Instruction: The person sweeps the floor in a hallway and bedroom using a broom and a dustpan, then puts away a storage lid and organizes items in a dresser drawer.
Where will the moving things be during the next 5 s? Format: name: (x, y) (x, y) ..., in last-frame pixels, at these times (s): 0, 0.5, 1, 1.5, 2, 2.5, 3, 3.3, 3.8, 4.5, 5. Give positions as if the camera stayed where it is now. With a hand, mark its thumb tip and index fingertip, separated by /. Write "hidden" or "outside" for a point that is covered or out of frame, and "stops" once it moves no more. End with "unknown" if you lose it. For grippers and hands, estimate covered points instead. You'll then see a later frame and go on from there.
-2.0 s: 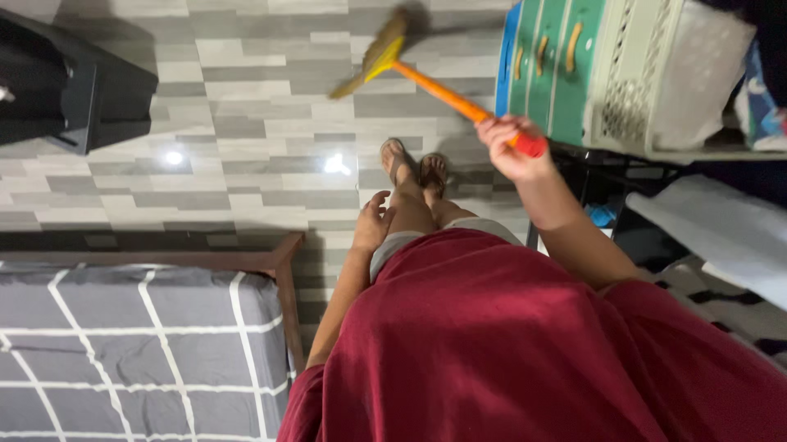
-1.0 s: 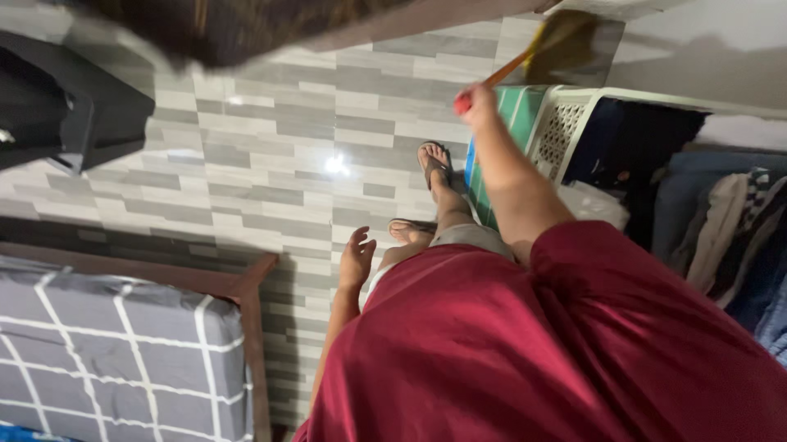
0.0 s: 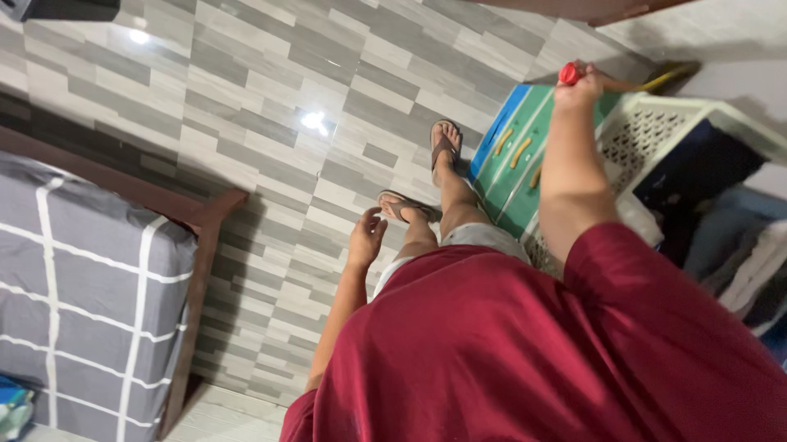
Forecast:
broom with orange handle: (633, 86) (411, 96) (437, 135) (331, 132) (285, 117) (312, 273) (365, 337) (397, 309) (387, 322) (387, 301) (364, 350)
left hand: (385, 222)/(378, 207) (388, 222)/(382, 210) (372, 250)/(365, 238) (324, 266)/(321, 255) (252, 248)/(251, 235) (211, 306)/(216, 297) (228, 343)/(234, 333) (227, 351)/(232, 342) (235, 355)/(240, 345) (243, 354)/(248, 343) (251, 355)/(256, 345)
right hand: (597, 52)/(595, 54) (410, 161)/(413, 157) (469, 198)/(472, 211) (401, 195)/(395, 191) (317, 169)/(318, 167) (293, 344)/(312, 322) (347, 341)/(345, 346) (364, 318)/(369, 318) (362, 333)/(365, 335) (356, 326)/(367, 318) (319, 384)/(328, 377)

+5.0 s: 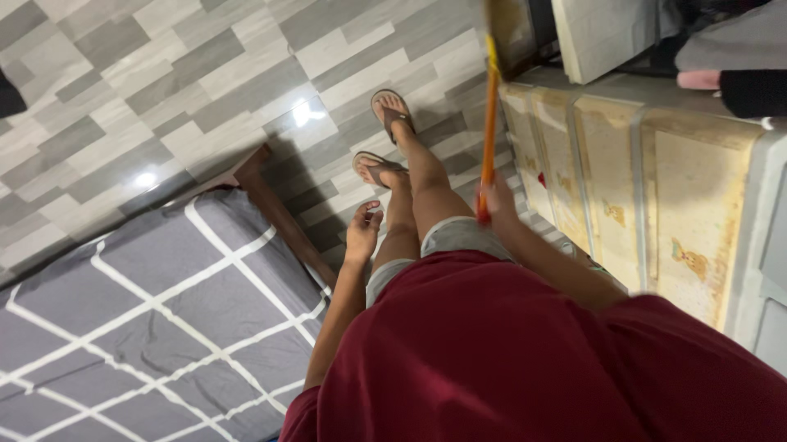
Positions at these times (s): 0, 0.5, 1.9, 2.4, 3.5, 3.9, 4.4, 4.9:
broom with orange handle: (492, 98) (426, 37) outside (175, 1) (48, 50) outside (144, 147) (193, 182)
left hand: (379, 215)/(376, 205) (360, 233)/(355, 223) (255, 43)/(253, 44) (199, 28)/(198, 30) outside outside (151, 85)/(153, 88) (143, 128)/(138, 127)
right hand: (481, 185)/(485, 175) (411, 113)/(418, 103) outside outside outside outside (107, 58)/(106, 66) (188, 167)/(187, 162)

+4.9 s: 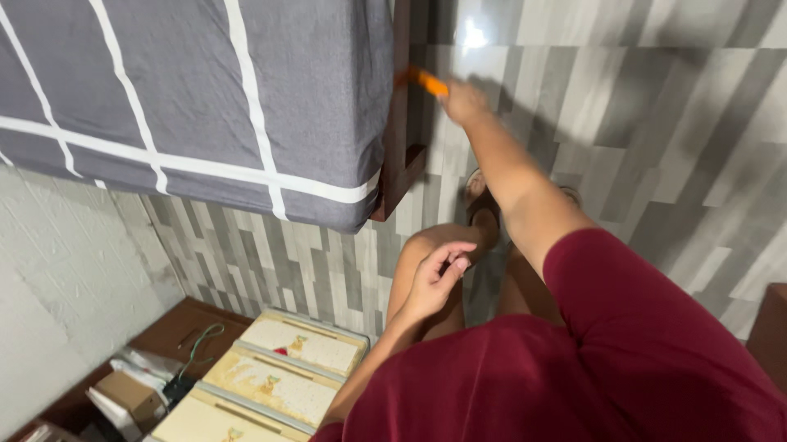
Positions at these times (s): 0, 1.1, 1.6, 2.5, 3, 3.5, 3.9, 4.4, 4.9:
broom with orange handle: (418, 77) (520, 301) outside outside outside outside outside outside outside
brown wooden door: (771, 329) (771, 329) (771, 329) outside outside outside stops
left hand: (464, 262)/(472, 249) (476, 361)/(482, 344) (604, 427)/(608, 412) outside outside outside/(754, 436) outside outside outside
right hand: (438, 96)/(448, 84) outside/(610, 416) outside outside outside outside outside outside outside

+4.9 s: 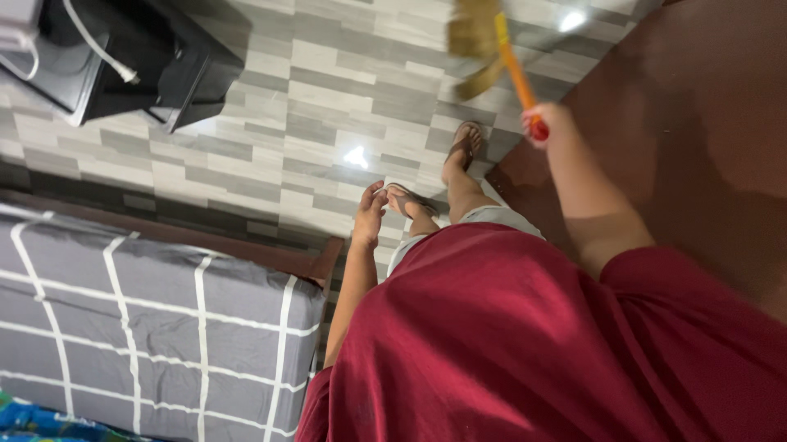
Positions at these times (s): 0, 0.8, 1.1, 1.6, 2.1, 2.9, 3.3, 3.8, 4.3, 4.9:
broom with orange handle: (512, 64) (524, 74) (650, 7) outside outside outside outside outside outside outside
left hand: (383, 193)/(382, 183) (458, 114)/(457, 106) (490, 82)/(486, 78) outside outside outside outside outside outside outside
right hand: (522, 110)/(525, 112) (543, 117)/(540, 122) (620, 93)/(624, 82) (694, 30)/outside outside outside outside outside outside outside

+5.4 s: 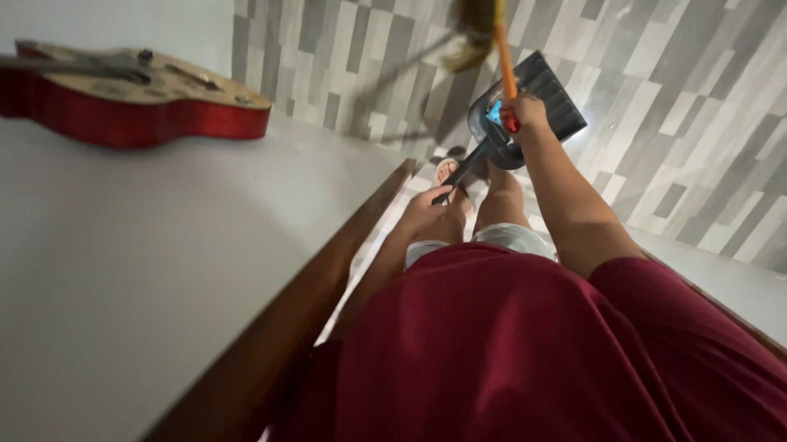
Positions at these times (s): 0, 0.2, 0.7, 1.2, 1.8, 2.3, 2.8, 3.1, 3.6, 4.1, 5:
broom with orange handle: (503, 47) (536, 9) outside outside outside outside (683, 92) (771, 66) outside outside outside
black long-handled dustpan: (523, 113) (515, 89) (509, 43) outside (470, 4) (497, 28) (546, 37) (589, 21) outside outside outside
left hand: (442, 208)/(450, 187) (454, 173)/(458, 155) (456, 90)/(465, 77) (379, 38)/(391, 26) (350, 0)/outside (433, 13)/(445, 10) (526, 1)/(537, 1) outside outside outside outside
right hand: (503, 103)/(504, 96) (515, 84)/(518, 78) (530, 32)/(516, 19) outside outside outside (632, 140)/(626, 139) (672, 123)/(676, 121) outside outside outside

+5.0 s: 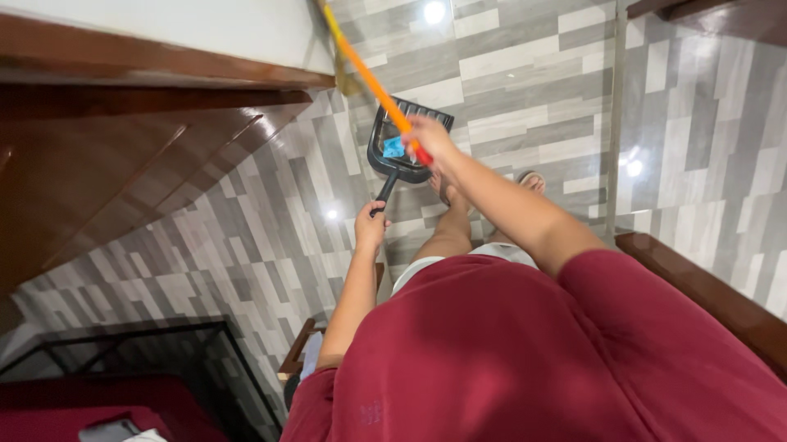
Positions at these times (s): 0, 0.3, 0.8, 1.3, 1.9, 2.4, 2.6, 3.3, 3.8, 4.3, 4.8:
broom with orange handle: (357, 61) (483, 28) (584, 109) (590, 113) (562, 151) (503, 168) (472, 161) (479, 115) (483, 169) (567, 166) (450, 266)
black long-handled dustpan: (403, 142) (416, 124) (445, 115) (450, 106) (449, 107) (420, 112) (413, 115) (388, 161) (389, 170) (450, 167) (553, 206)
left hand: (382, 214)/(383, 204) (385, 203)/(387, 193) (408, 154)/(412, 150) (438, 127)/(433, 125) (427, 124)/(422, 126) (404, 139)/(401, 134) (403, 141)/(400, 137) (369, 192)/(370, 191) (378, 209)/(377, 214) (454, 260)/(441, 241) (534, 303)/(524, 281)
right hand: (407, 137)/(406, 117) (497, 78)/(493, 78) (618, 217)/(605, 200) (579, 194)/(590, 169) (588, 309)/(597, 275) (528, 247)/(526, 227) (533, 251)/(524, 230) (515, 185)/(514, 164) (585, 275)/(577, 243) (638, 271)/(622, 242) (525, 284)/(523, 281)

